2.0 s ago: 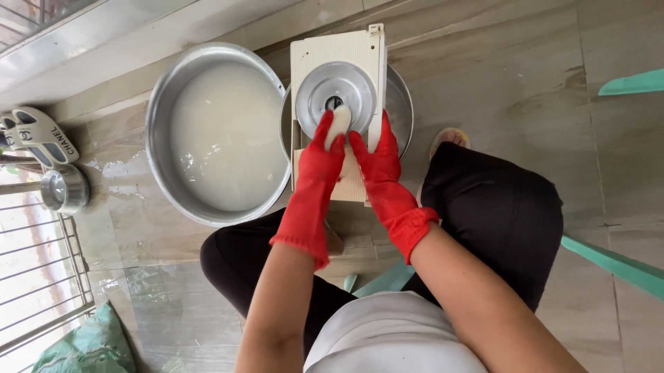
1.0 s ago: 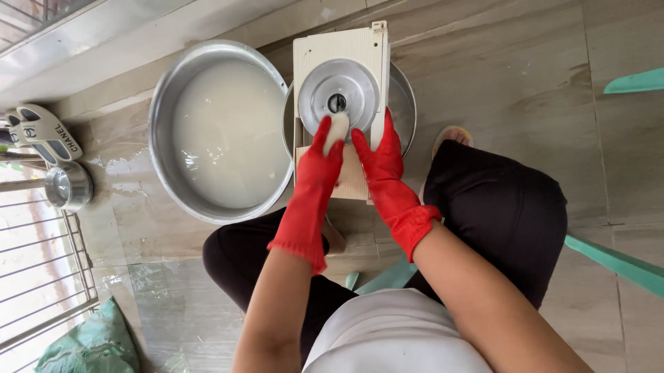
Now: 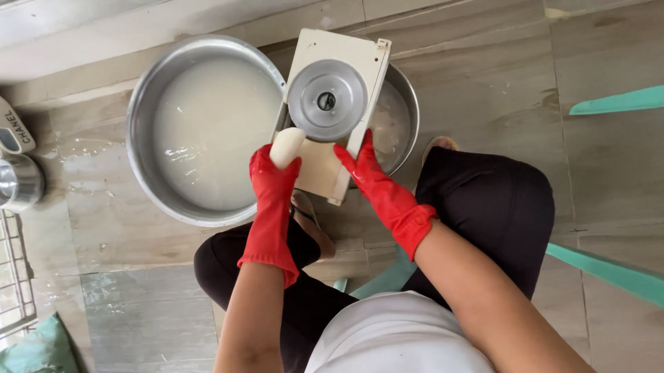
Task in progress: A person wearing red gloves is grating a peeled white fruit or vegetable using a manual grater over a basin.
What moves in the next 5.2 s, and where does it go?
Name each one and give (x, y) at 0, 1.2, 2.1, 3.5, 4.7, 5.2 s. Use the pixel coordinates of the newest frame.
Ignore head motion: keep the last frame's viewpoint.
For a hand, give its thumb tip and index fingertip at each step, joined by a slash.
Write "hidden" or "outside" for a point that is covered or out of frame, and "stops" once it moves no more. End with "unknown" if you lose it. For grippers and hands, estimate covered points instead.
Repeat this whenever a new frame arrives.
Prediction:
peeled white banana-shaped fruit: (285, 149) (298, 129) (298, 133) (298, 131) (301, 123) (318, 137)
cream plastic grater with round metal disc: (326, 114) (316, 107) (316, 112) (315, 109) (314, 108) (343, 115)
left hand: (297, 158)/(275, 144) (295, 153)/(284, 119) (297, 158)/(285, 123) (296, 156)/(284, 122) (300, 149)/(286, 121) (323, 160)/(306, 139)
right hand: (335, 145)/(368, 126) (335, 135)/(347, 108) (362, 155)/(378, 134) (346, 132)/(370, 123) (360, 105)/(378, 120) (353, 125)/(386, 117)

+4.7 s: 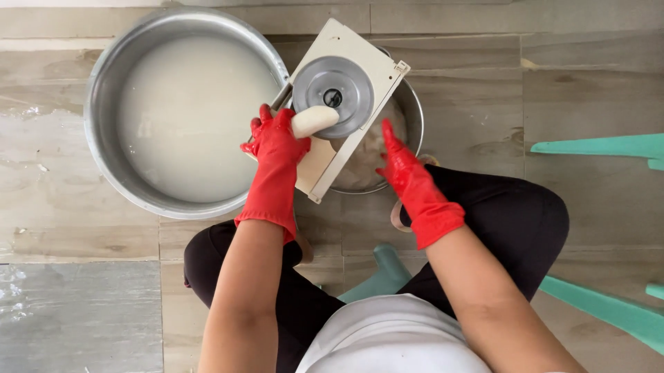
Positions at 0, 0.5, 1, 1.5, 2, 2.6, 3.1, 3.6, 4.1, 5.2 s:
peeled white banana-shaped fruit: (311, 122) (331, 140) (349, 166) (354, 165) (357, 157) (359, 124) (363, 127) (363, 128) (367, 127) (356, 170)
cream plastic grater with round metal disc: (328, 110) (361, 122) stops
left hand: (307, 149)/(295, 118) (333, 163)/(317, 140) (367, 198)/(355, 163) (360, 191)/(351, 158) (361, 168)/(337, 150) (365, 137)/(342, 120) (368, 142)/(345, 124) (373, 141)/(347, 119) (369, 154)/(347, 135) (363, 167)/(341, 150)
right hand: (385, 114)/(387, 132) (375, 132)/(398, 130) (366, 131)/(402, 121) (368, 131)/(403, 122) stops

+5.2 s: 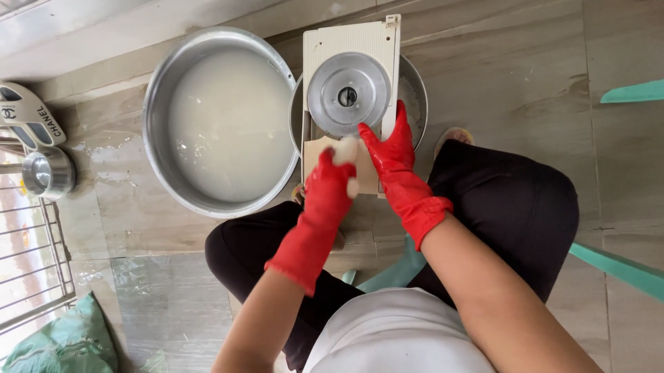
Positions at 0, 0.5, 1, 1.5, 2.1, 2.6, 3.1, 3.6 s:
peeled white banana-shaped fruit: (348, 162) (348, 165) (349, 167) (349, 170) (352, 141) (354, 135) (353, 129) (355, 118)
left hand: (351, 159)/(332, 143) (351, 162)/(334, 147) (349, 168)/(332, 151) (349, 171)/(333, 157) (354, 145)/(336, 135) (355, 146)/(338, 137) (354, 143)/(338, 137) (359, 133)/(344, 128)
right hand: (360, 123)/(403, 101) (363, 123)/(400, 103) (363, 122)/(401, 104) (362, 122)/(402, 102) (362, 120)/(401, 101) (364, 121)/(402, 101) (364, 124)/(401, 103) (370, 113)/(404, 100)

